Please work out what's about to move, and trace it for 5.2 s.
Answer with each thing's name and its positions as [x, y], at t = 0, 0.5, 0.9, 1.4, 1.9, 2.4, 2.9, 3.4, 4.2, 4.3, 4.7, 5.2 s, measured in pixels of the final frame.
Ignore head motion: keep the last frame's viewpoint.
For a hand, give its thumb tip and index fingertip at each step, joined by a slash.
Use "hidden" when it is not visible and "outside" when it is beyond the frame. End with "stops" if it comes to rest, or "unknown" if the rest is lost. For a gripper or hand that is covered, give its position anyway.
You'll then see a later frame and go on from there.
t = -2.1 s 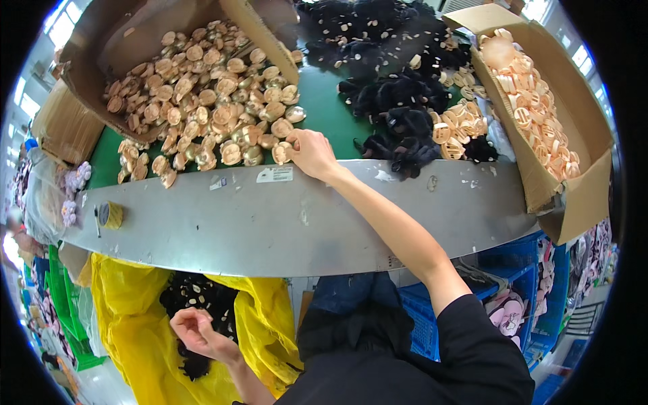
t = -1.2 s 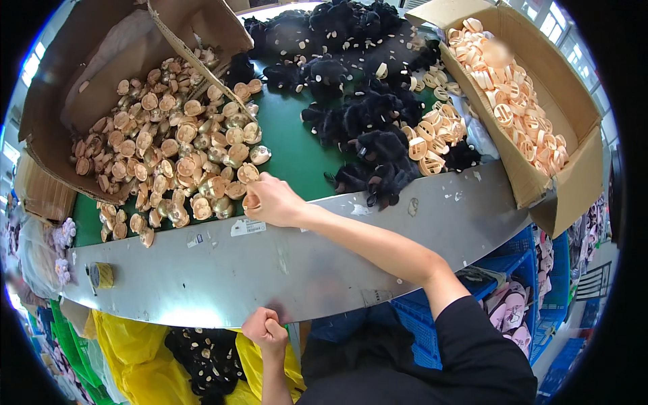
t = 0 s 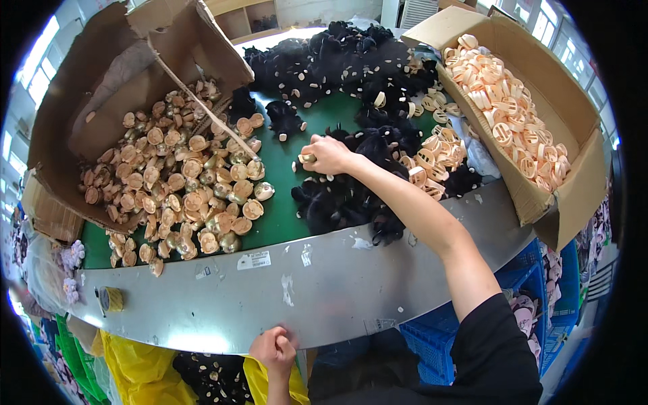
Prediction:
gold and peach plastic face shell: [306, 159] [284, 139] [287, 134] [375, 320] [378, 391] [385, 337] [367, 340] [367, 337] [379, 337] [384, 335] [384, 333] [375, 334]
black horned plush toy: [285, 119] [285, 119] [295, 113] [303, 328] [342, 348] [352, 348] [349, 359] [349, 355] [360, 350] [363, 349] [365, 353] [363, 356]
left hand: [276, 335]/[281, 334] [275, 325]/[282, 323] [276, 336]/[279, 332] [317, 361]/[304, 314] [334, 339]/[308, 307] [338, 347]/[324, 327] [311, 356]/[301, 330] [286, 346]/[308, 323] [333, 358]/[329, 327] [335, 352]/[330, 324] [344, 366]/[342, 347] [330, 374]/[329, 337]
right hand: [307, 167]/[305, 160] [280, 151]/[280, 145] [287, 137]/[291, 133] [347, 320]/[342, 312] [359, 379]/[357, 377] [371, 341]/[372, 341] [344, 345]/[337, 341] [342, 337]/[344, 341] [357, 343]/[355, 343] [361, 340]/[360, 341] [362, 340]/[363, 341] [355, 339]/[358, 345]

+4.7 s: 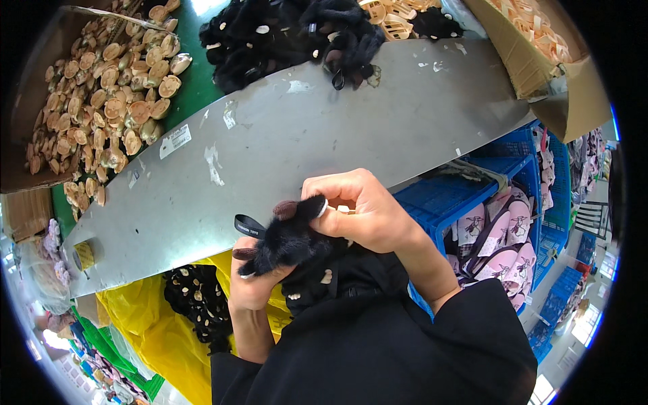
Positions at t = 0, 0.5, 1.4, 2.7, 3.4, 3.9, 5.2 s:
gold and peach plastic face shell: [342, 209] [329, 212] [340, 217] [307, 210] [324, 215] [326, 207] [322, 215]
black horned plush toy: [291, 244] [288, 251] [263, 232] [273, 230] [293, 243] [313, 252] [294, 219]
left hand: [295, 263]/[290, 235] [280, 276]/[275, 222] [261, 225]/[257, 198] [281, 234]/[273, 217] [296, 247]/[304, 221] [323, 279]/[322, 233] [312, 229]/[289, 230]
right hand: [309, 221]/[313, 224] [298, 221]/[307, 229] [325, 217]/[320, 190] [293, 205]/[297, 185] [306, 222]/[314, 210] [313, 212]/[313, 207] [300, 224]/[303, 183]

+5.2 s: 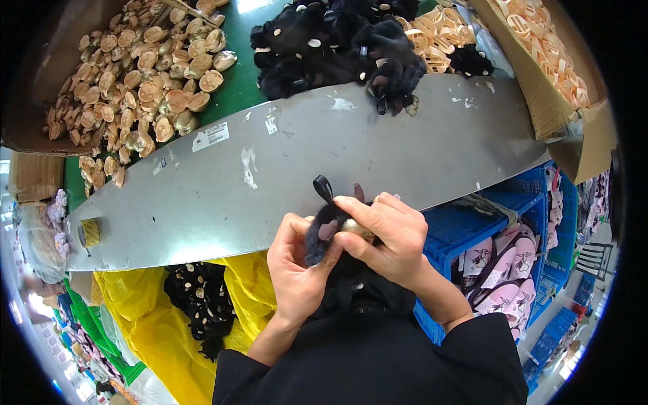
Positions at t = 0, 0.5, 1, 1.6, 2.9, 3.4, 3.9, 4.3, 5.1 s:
gold and peach plastic face shell: [355, 230] [362, 263] [360, 291] hidden hidden hidden hidden hidden hidden
black horned plush toy: [328, 231] [341, 249] [343, 274] [348, 309] [347, 257] [338, 255] [330, 251] [325, 266] [343, 259]
left hand: [344, 242]/[322, 240] [343, 267]/[332, 244] [331, 284]/[335, 270] [335, 316]/[333, 299] [339, 289]/[331, 275] [318, 271]/[310, 277] [327, 266]/[311, 275] [321, 267]/[308, 279] [317, 283]/[317, 252]
right hand: [333, 236]/[342, 198] [378, 278]/[349, 230] [370, 316]/[345, 273] [354, 312]/[365, 314] [354, 217]/[366, 213] [328, 279]/[331, 213] [327, 276]/[321, 222] [326, 289]/[310, 227] [351, 254]/[330, 254]

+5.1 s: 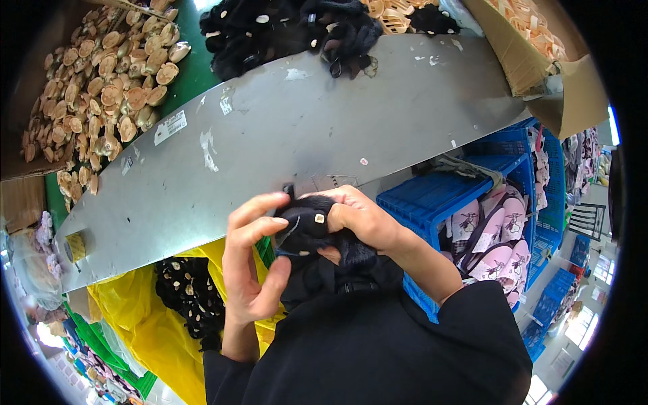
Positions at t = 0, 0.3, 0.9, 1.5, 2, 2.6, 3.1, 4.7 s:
black horned plush toy: [312, 231] [318, 244] [275, 204] [265, 201] [277, 222] [256, 244] [270, 257] [268, 187]
peach slotted plastic ring: hidden hidden [408, 16] [393, 13] [319, 171] [277, 249] [292, 264] [279, 208]
left hand: [287, 258]/[279, 224] [307, 261]/[303, 213] [281, 218]/[255, 200] [265, 214]/[243, 197] [273, 234]/[271, 207] [297, 240]/[255, 218] [312, 245]/[276, 222] [264, 209]/[257, 214]
right hand: [321, 224]/[300, 227] [322, 247]/[326, 236] [400, 13]/[412, 20] [384, 18]/[404, 22] [345, 181]/[292, 137] [278, 265]/[261, 209] [252, 279]/[275, 228] [261, 206]/[307, 213]

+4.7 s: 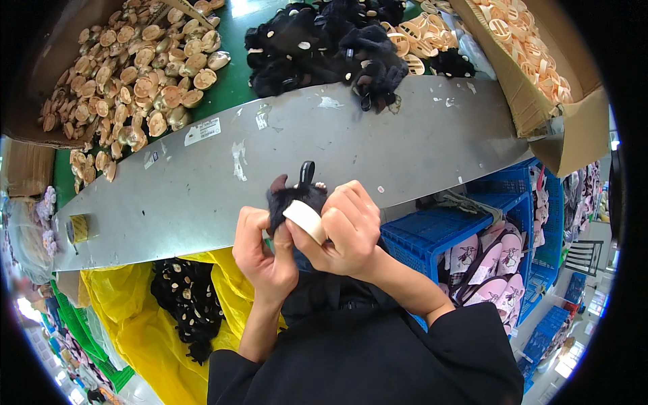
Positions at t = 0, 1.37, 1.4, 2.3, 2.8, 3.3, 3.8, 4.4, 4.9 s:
gold and peach plastic face shell: hidden hidden hidden [331, 154] [392, 179] [371, 188] [351, 212] [348, 225] [352, 226]
black horned plush toy: hidden hidden hidden [287, 70] [271, 76] [322, 183] [303, 209] [318, 248] [321, 241]
left hand: [289, 222]/[280, 227] [154, 225]/[149, 216] [153, 201]/[151, 195] [319, 167]/[310, 156] [256, 90]/[256, 79] [285, 176]/[268, 173] [310, 226]/[287, 191] [277, 248]/[281, 222] [269, 242]/[290, 215]
right hand: [289, 219]/[329, 229] [468, 370]/[523, 320] outside/[536, 341] [336, 156]/[319, 143] [385, 172]/[376, 164] [347, 198]/[347, 163] [321, 224]/[326, 203] [317, 244]/[316, 233] [317, 236]/[306, 222]

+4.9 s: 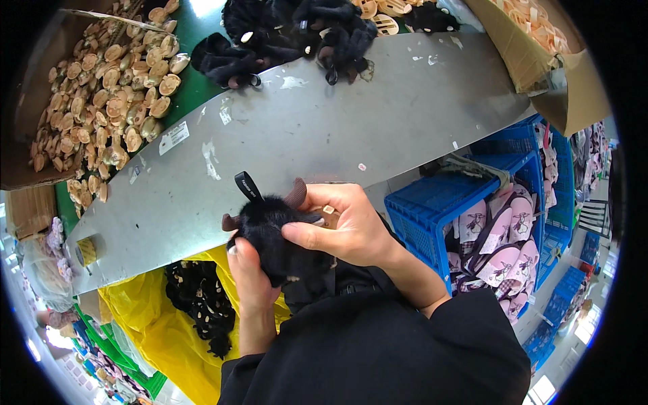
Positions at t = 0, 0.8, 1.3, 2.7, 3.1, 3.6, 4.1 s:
gold and peach plastic face shell: [326, 215] [338, 202] [341, 211] [356, 212] [336, 222] [345, 224] [333, 219]
black horned plush toy: [280, 241] [294, 242] [293, 243] [285, 233] [274, 234] [269, 234] [267, 233]
left hand: [239, 242]/[265, 208] [277, 249]/[277, 217] [247, 232]/[268, 214] [273, 221]/[274, 194] [263, 224]/[258, 185] [252, 225]/[253, 185] [251, 222]/[257, 194]
right hand: [286, 231]/[277, 216] [304, 218]/[303, 218] [307, 221]/[312, 227] [365, 185]/[340, 178] [333, 231]/[323, 191] [348, 213]/[317, 201] [316, 220]/[305, 203]

